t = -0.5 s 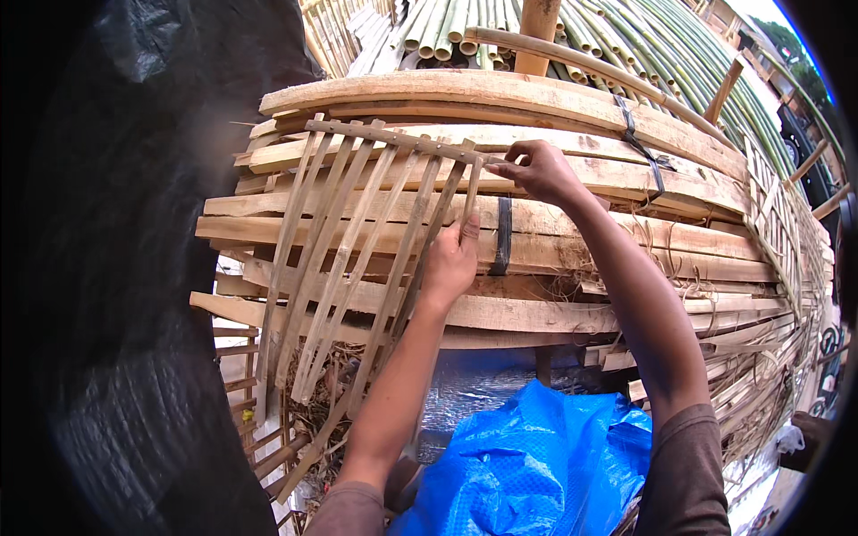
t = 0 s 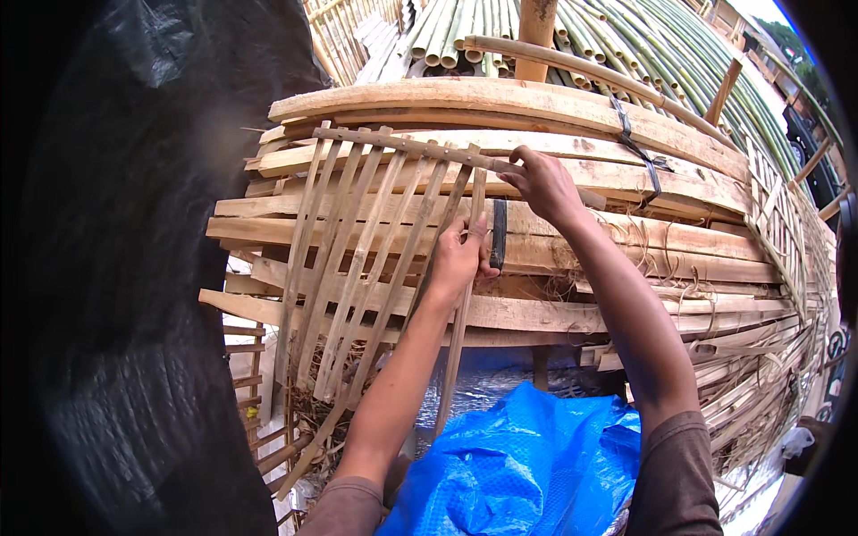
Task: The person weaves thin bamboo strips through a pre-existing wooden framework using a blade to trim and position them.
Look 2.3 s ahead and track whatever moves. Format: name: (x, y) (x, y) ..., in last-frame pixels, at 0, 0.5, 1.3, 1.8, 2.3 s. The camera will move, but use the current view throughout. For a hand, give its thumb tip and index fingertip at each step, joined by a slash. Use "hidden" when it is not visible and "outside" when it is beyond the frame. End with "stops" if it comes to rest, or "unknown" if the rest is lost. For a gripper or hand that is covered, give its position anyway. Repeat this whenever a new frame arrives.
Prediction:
thin bamboo strip: (463, 306) (453, 312) (436, 317) (439, 317) (458, 333)
left hand: (484, 214)/(485, 231) (483, 215)/(488, 239) (492, 206)/(494, 223) (497, 193)/(501, 210) (481, 230)/(473, 221)
right hand: (505, 175)/(515, 159) (501, 182)/(496, 165) (509, 168)/(509, 162) (520, 153)/(523, 149) (535, 185)/(533, 164)

